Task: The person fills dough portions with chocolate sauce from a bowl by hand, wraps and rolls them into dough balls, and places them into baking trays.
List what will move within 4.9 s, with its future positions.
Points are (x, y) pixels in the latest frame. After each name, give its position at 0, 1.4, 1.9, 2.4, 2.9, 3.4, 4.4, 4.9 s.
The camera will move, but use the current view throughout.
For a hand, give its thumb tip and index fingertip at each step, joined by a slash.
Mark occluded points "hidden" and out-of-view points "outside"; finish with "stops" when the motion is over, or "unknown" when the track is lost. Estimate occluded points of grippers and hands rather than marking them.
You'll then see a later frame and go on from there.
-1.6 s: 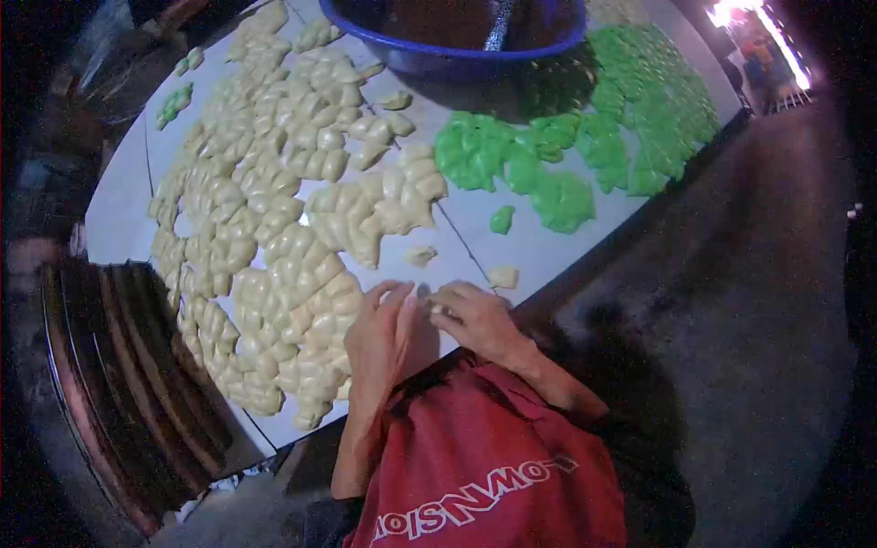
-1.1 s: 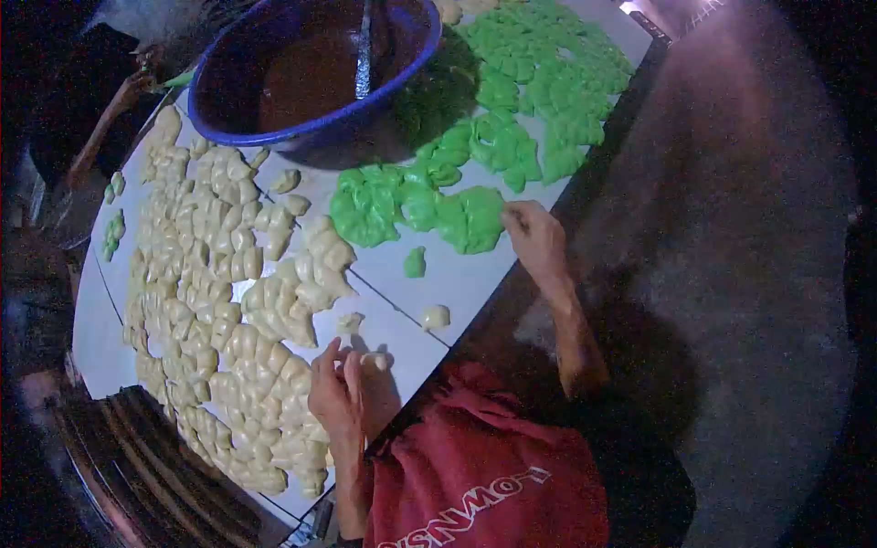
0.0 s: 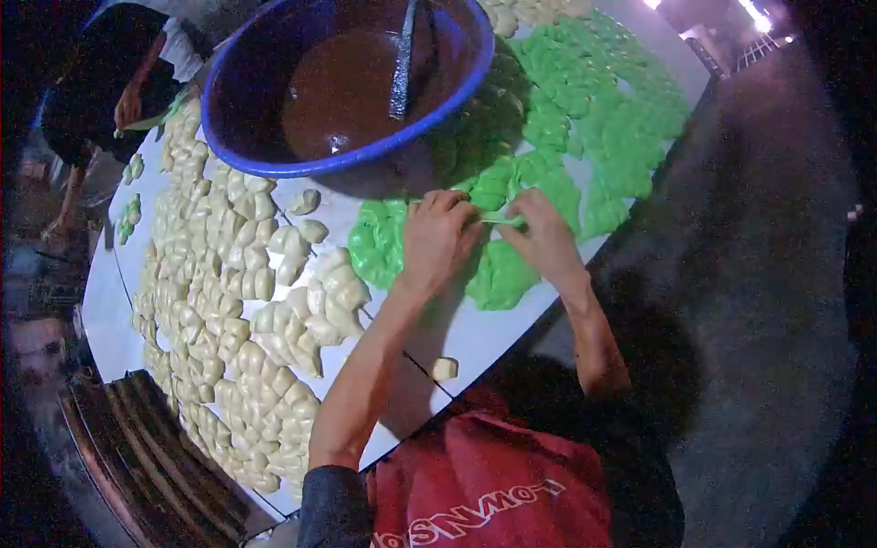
green dough piece: (502, 219) (508, 238) (443, 238) (311, 117) (308, 160) (307, 212) (314, 349) (330, 356)
left hand: (477, 228)/(475, 210) (514, 276)/(503, 231) (468, 277)/(402, 177) (354, 267)/(341, 232) (306, 317)/(306, 292) (272, 264)/(308, 231) (283, 356)/(299, 338) (311, 376)/(318, 350)
right hand: (508, 225)/(514, 207) (520, 246)/(511, 214) (448, 259)/(451, 213) (302, 121)/(296, 108) (325, 162)/(324, 152) (279, 190)/(273, 189) (316, 380)/(305, 353) (319, 363)/(320, 349)

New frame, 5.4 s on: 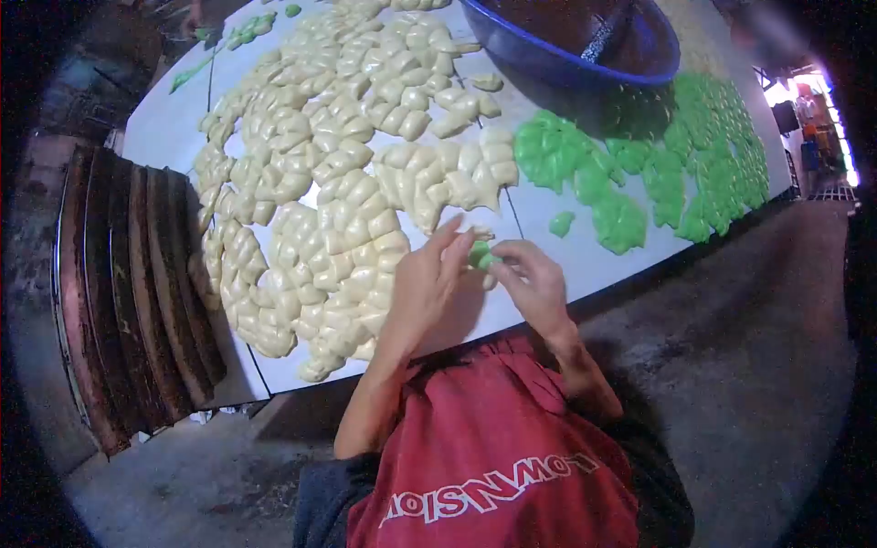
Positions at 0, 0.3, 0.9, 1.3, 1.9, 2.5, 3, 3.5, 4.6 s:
green dough piece: (481, 255) (485, 275) stops
cream dough piece: hidden hidden (499, 144) (504, 143) (548, 108) (555, 136) (570, 94) (535, 55) (505, 137)
left hand: (470, 245)/(460, 227) (481, 295)/(466, 269) (469, 205)/(457, 180) (499, 159)/(481, 120) (499, 149)/(494, 151) (548, 163)/(533, 133) (603, 137)/(578, 106) (523, 134)/(518, 125) (505, 146)/(500, 135)
right hand: (494, 268)/(493, 252) (499, 274)/(491, 265) (516, 156)/(521, 138) (516, 118)/(518, 110) (540, 110)/(530, 100) (561, 135)/(573, 116) (596, 53)/(590, 50) (535, 64)/(531, 63) (511, 158)/(513, 139)

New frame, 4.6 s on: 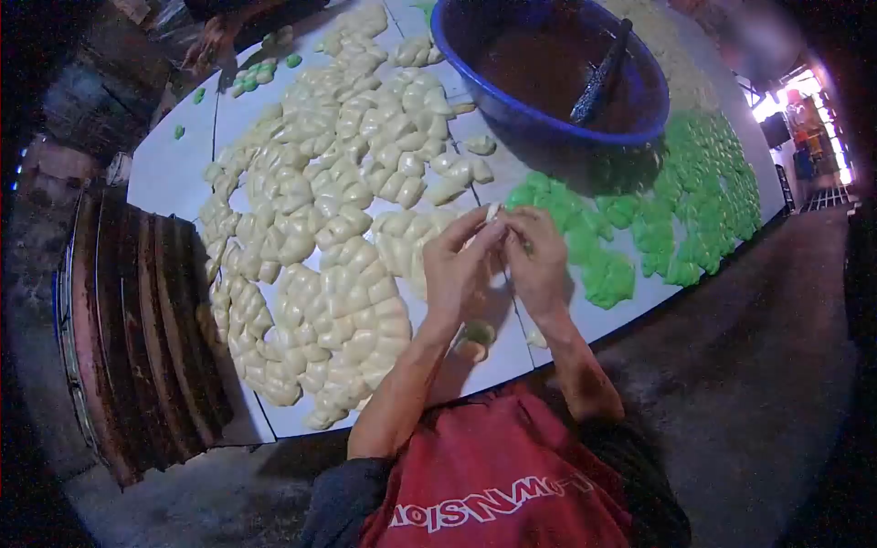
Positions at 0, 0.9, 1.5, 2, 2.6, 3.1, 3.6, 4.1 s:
cream dough ball: (470, 352) (470, 352) (470, 352) (470, 352) (470, 352) (389, 378) (267, 407) hidden
green dough piece: (478, 333) (478, 333) (478, 333) (478, 333) (478, 333) (489, 330) (267, 388) hidden
cream dough piece: (495, 215) (485, 279) (450, 372) (461, 367) (506, 321) (486, 315) (250, 375) hidden
left hand: (495, 225)/(491, 211) (485, 288)/(493, 268) (440, 384)/(428, 357) (464, 383)/(449, 352) (491, 377)/(450, 327) (501, 342)/(476, 314) (273, 413)/(222, 377) unknown
right hand: (501, 234)/(502, 216) (490, 268)/(499, 258) (462, 376)/(470, 370) (497, 344)/(470, 322) (507, 327)/(506, 302) (498, 319)/(494, 305) (249, 387)/(238, 358) unknown

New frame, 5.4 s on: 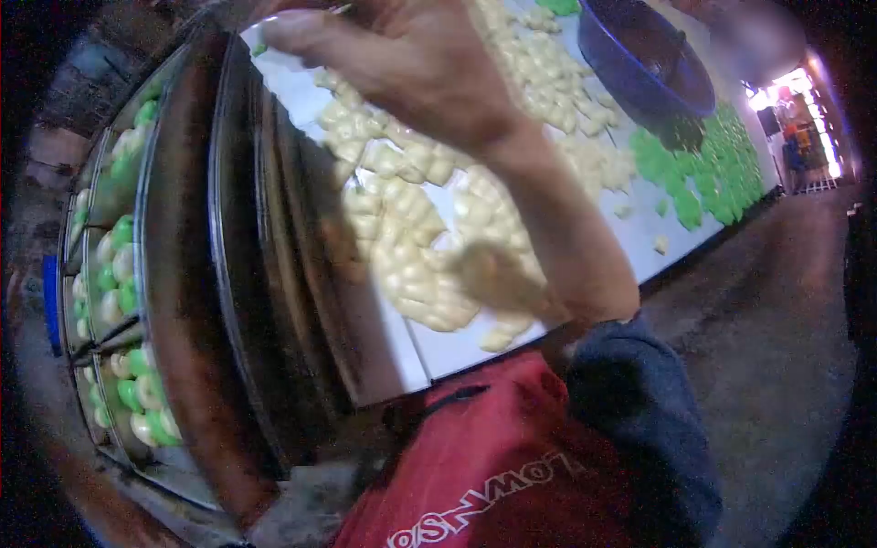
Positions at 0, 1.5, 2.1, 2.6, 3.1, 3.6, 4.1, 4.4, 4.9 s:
cream dough piece: hidden (632, 166) (652, 164) (678, 161) (680, 166) (700, 137) (628, 93) (643, 87) (675, 138)
left hand: (51, 292)/(31, 258) (632, 172)/(624, 131) (646, 174)/(639, 165) (649, 170)/(647, 168) (685, 166)/(674, 159) (723, 142)/(696, 107) (659, 153)/(647, 145) (661, 148)/(649, 143) (670, 138)/(671, 141)
right hand: (274, 45)/(273, 20) (651, 153)/(646, 148) (661, 162)/(654, 152) (683, 162)/(676, 154) (691, 160)/(683, 152) (719, 126)/(710, 119) (638, 96)/(630, 94) (645, 79)/(638, 80) (695, 125)/(684, 119)

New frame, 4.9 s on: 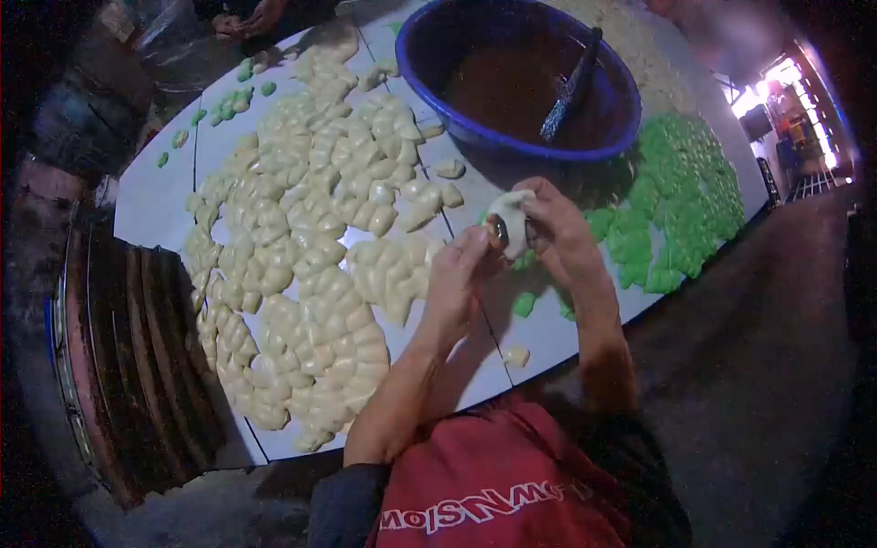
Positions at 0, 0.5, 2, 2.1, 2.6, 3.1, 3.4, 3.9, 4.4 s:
cream dough piece: (510, 222) (456, 281) (459, 364) stops
green dough piece: hidden hidden hidden hidden (583, 267) (589, 244) (591, 239) (592, 233) (598, 239)
left hand: (479, 234)/(499, 229) (452, 292)/(452, 276) (448, 364)/(449, 346) (450, 359)/(447, 338) (555, 288)/(552, 274) (565, 250)/(569, 232) (567, 244)/(569, 229) (576, 251)/(579, 212) (573, 250)/(584, 229)
right hand: (527, 202)/(515, 192) (462, 308)/(460, 284) (495, 360)/(497, 347) (547, 336)/(550, 326) (614, 268)/(618, 257) (598, 249)/(595, 242) (584, 247)/(588, 232) (593, 239)/(589, 230) (593, 242)/(594, 232)

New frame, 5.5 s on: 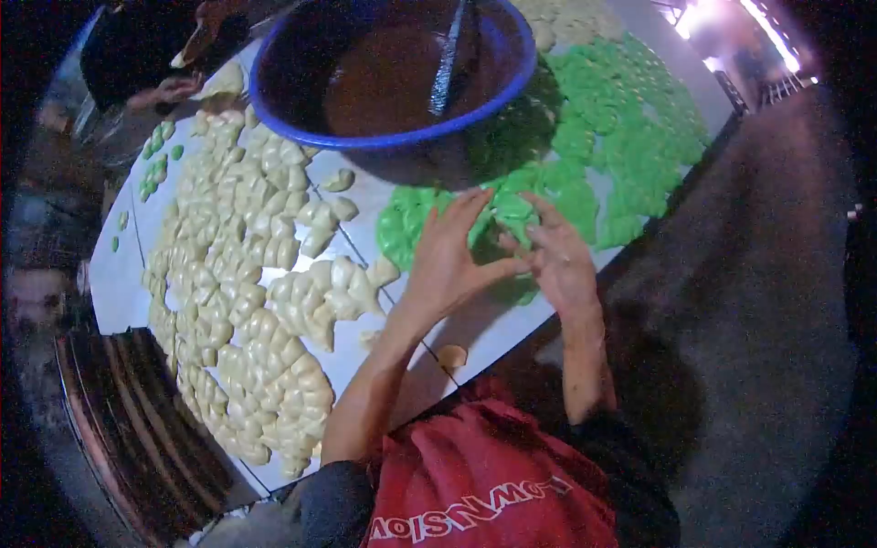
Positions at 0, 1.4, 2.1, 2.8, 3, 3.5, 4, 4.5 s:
green dough piece: (513, 212) (367, 105) (346, 134) (349, 317) (344, 336) (350, 348) (371, 368) (391, 363)
left hand: (516, 265)/(489, 194) (404, 253)/(405, 234) (342, 201)/(369, 182) (346, 308)/(348, 287) (334, 313)/(343, 299) (356, 345)/(370, 332) (370, 388)/(358, 358) (383, 351)/(363, 323)
right hand: (536, 229)/(524, 197) (367, 111)/(372, 106) (352, 98)/(345, 103) (363, 309)/(358, 293) (366, 346)/(353, 323) (371, 336)/(377, 318) (385, 374)/(383, 357) (566, 245)/(584, 232)

